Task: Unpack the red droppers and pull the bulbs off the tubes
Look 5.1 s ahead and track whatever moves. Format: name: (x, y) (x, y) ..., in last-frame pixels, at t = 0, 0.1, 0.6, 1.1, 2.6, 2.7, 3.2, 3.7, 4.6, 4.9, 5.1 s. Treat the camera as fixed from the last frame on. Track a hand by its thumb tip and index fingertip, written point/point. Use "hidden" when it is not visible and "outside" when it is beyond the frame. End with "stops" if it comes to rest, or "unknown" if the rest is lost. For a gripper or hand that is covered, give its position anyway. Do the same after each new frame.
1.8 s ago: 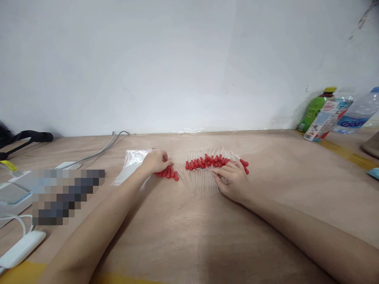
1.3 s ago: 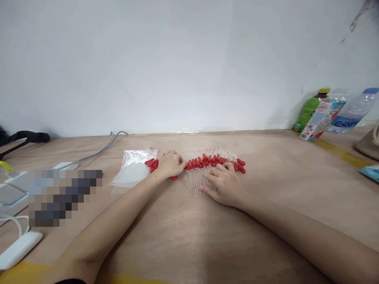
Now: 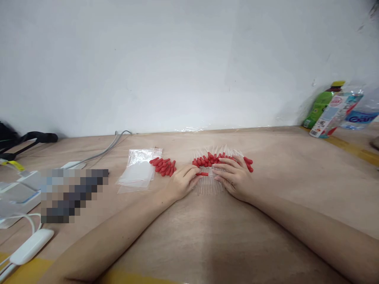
red rubber bulb: (203, 174) (203, 177) (207, 179) (206, 182) (155, 152) (153, 154) hidden hidden hidden hidden hidden
red rubber bulb: hidden hidden hidden hidden hidden hidden hidden (194, 162) (196, 167) (202, 176) (202, 176)
clear dropper tube: hidden hidden hidden hidden hidden hidden hidden hidden (207, 159) (217, 176) (216, 177)
left hand: (201, 177)/(202, 172) (206, 180)/(207, 170) (208, 181)/(209, 177) (207, 183)/(209, 182) (161, 154)/(160, 153) (160, 152)/(159, 153) (188, 161)/(185, 161) (197, 162)/(192, 164) (193, 172)/(192, 171) (197, 177)/(198, 175) (203, 180)/(204, 170)
right hand: (217, 176)/(212, 172) (216, 178)/(211, 173) (215, 182)/(207, 179) (217, 185)/(209, 183) (221, 172)/(216, 171) (220, 172)/(215, 171) (210, 184)/(209, 176) (212, 210)/(207, 181) (219, 176)/(221, 163) (217, 179)/(212, 168) (217, 181)/(210, 175)

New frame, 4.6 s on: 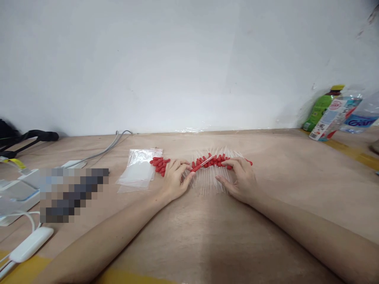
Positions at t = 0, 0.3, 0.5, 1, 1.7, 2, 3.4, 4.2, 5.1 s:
red rubber bulb: (196, 168) (202, 177) (202, 177) (205, 181) (206, 185) (206, 185) (152, 156) hidden hidden
clear dropper tube: (207, 160) (217, 177) (216, 178) (216, 182) (216, 185) (216, 185) (230, 170) (224, 179) hidden
left hand: (193, 173)/(192, 171) (197, 178)/(198, 176) (203, 181)/(204, 171) (208, 181)/(210, 178) (207, 186)/(209, 184) (207, 187)/(209, 185) (158, 155)/(157, 157) (176, 156)/(174, 157) (185, 155)/(184, 161)
right hand: (219, 177)/(221, 164) (217, 180)/(212, 169) (217, 182)/(209, 175) (214, 183)/(206, 176) (219, 187)/(210, 184) (222, 188)/(211, 183) (231, 173)/(227, 171) (222, 179)/(220, 173) (219, 194)/(218, 168)

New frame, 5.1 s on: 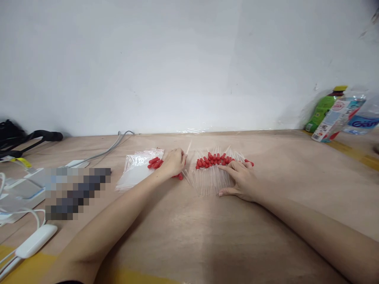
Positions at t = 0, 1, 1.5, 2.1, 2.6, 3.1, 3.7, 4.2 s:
red rubber bulb: (183, 160) (201, 178) (204, 181) (202, 186) (160, 153) (154, 155) hidden hidden
clear dropper tube: (188, 148) (213, 179) (214, 182) (212, 187) (217, 176) (222, 173) (226, 179) hidden
left hand: (186, 155)/(185, 161) (204, 181)/(204, 175) (207, 183)/(208, 179) (204, 187)/(204, 187) (168, 152)/(168, 154) (163, 154)/(160, 157) (207, 200)/(195, 184) (200, 191)/(195, 178)
right hand: (220, 195)/(219, 168) (217, 178)/(215, 180) (215, 184)/(207, 178) (219, 189)/(208, 185) (223, 178)/(217, 174) (224, 175)/(217, 171) (227, 172)/(221, 170) (214, 187)/(216, 172)

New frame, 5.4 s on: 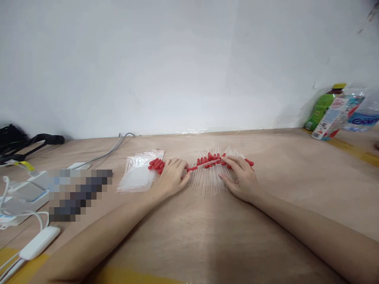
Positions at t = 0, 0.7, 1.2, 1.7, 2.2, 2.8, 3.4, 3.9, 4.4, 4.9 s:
red rubber bulb: (192, 169) (202, 179) (207, 181) (207, 185) (206, 185) (161, 150) hidden hidden hidden hidden
clear dropper tube: (208, 163) (216, 180) (217, 182) (216, 185) (217, 186) (217, 167) (207, 181) hidden hidden hidden
red rubber bulb: hidden hidden hidden hidden hidden hidden hidden hidden (197, 158) (199, 172)
left hand: (191, 171)/(188, 171) (206, 183)/(206, 173) (208, 183)/(211, 178) (209, 186)/(209, 183) (207, 187)/(207, 187) (163, 152)/(162, 148) (181, 157)/(178, 159) (207, 159)/(199, 162) (200, 156)/(198, 161) (196, 172)/(196, 173)
right hand: (222, 174)/(221, 159) (217, 181)/(211, 177) (216, 184)/(207, 178) (219, 187)/(210, 184) (225, 188)/(213, 185) (222, 171)/(215, 166) (205, 182)/(207, 181) (203, 204)/(202, 181) (202, 197)/(203, 173) (218, 181)/(219, 162)

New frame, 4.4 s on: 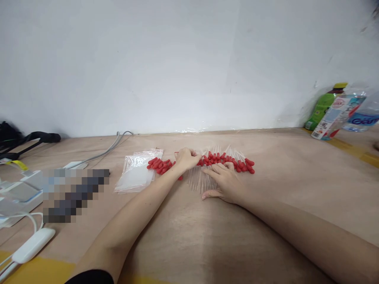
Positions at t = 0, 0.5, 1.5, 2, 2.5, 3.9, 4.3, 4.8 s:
red rubber bulb: (196, 157) (198, 172) (205, 184) (203, 186) (169, 156) hidden hidden hidden
clear dropper tube: hidden (213, 169) (215, 185) (214, 187) (218, 171) hidden hidden hidden
left hand: (200, 156)/(197, 160) (196, 172)/(195, 173) (207, 186)/(209, 184) (205, 188)/(207, 187) (173, 155)/(175, 159) (201, 161)/(194, 163) (197, 159)/(194, 163) (192, 161)/(192, 158)
right hand: (201, 197)/(202, 173) (218, 181)/(219, 162) (215, 187)/(208, 185) (220, 189)/(211, 185) (224, 174)/(218, 168) (208, 204)/(207, 169) (208, 195)/(211, 167) (215, 181)/(219, 160)

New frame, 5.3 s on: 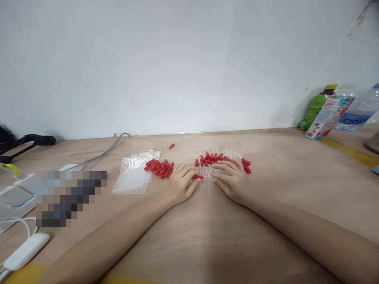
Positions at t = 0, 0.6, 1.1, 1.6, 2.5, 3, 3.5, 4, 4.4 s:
red rubber bulb: (198, 177) (204, 181) (204, 186) (202, 186) (169, 167) (156, 159) hidden hidden hidden
clear dropper tube: (211, 178) (214, 182) (214, 186) (214, 186) (221, 170) (209, 176) hidden hidden hidden
red rubber bulb: (172, 146) (172, 146) (172, 146) (172, 146) (172, 146) (172, 146) (172, 146) (172, 140) (153, 157)
left hand: (199, 179)/(200, 176) (205, 183)/(208, 178) (205, 187)/(206, 187) (204, 188)/(205, 188) (175, 155)/(176, 163) (165, 159)/(161, 161) (169, 148)/(167, 148) (173, 143)/(171, 139) (152, 161)/(151, 157)
right hand: (214, 179)/(210, 175) (211, 183)/(206, 180) (214, 188)/(207, 185) (219, 188)/(210, 186) (227, 173)/(221, 168) (210, 172)/(206, 173) (195, 185)/(204, 180) (201, 179)/(202, 172) (213, 182)/(213, 177)

